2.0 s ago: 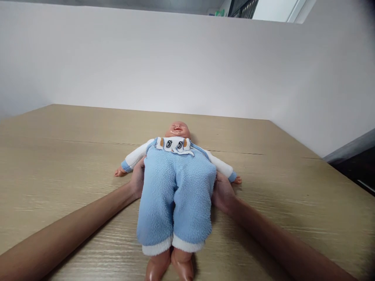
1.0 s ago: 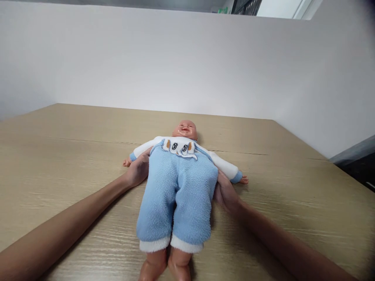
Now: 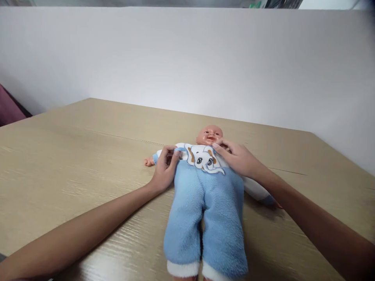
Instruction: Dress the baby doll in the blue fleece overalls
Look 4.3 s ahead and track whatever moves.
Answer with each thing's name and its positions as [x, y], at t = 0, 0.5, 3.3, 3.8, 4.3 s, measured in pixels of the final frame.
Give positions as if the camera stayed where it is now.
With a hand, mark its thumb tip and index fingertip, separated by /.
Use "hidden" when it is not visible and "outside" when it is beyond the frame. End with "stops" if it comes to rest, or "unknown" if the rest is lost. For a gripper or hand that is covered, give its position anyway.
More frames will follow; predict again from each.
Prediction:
right hand: [211, 145]/[212, 152] [173, 152]/[170, 155] [206, 148]/[201, 147] [206, 147]/[201, 145] [206, 152]/[206, 151]

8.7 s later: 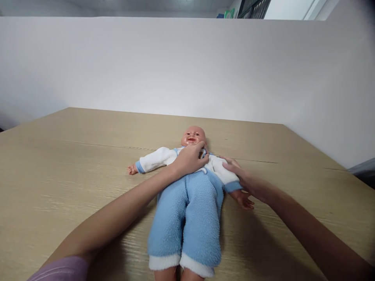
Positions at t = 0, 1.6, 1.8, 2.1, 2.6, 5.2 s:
blue fleece overalls: [187, 207] [188, 207] [187, 206] [187, 207] [185, 208] [143, 181]
left hand: [207, 155]/[207, 154] [220, 172]/[221, 168] [220, 170]/[224, 167] [230, 183]/[231, 162] [227, 158]/[227, 144] unknown
right hand: [221, 161]/[216, 156] [221, 183]/[223, 176] [230, 181]/[232, 172] [239, 182]/[241, 172] [219, 188]/[214, 184] [181, 174]/[181, 171]

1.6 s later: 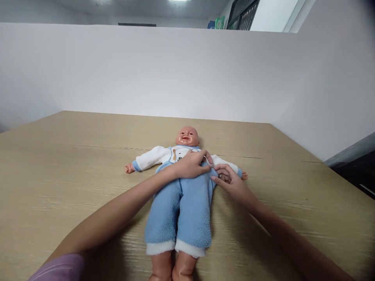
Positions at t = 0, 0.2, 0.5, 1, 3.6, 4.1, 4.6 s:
baby doll in a white top: [185, 172] [185, 171] [184, 171] [182, 171] hidden hidden [173, 160]
blue fleece overalls: [182, 199] [181, 198] [181, 200] [179, 200] [139, 178] [153, 182] [167, 187]
left hand: [210, 166]/[211, 163] [211, 165]/[214, 162] [220, 176]/[221, 158] [215, 153]/[216, 141] unknown
right hand: [211, 176]/[214, 171] [219, 174]/[222, 167] [229, 176]/[230, 167] [209, 180]/[206, 178] [175, 170]/[176, 168] [205, 195]/[220, 200] [206, 190]/[224, 197]

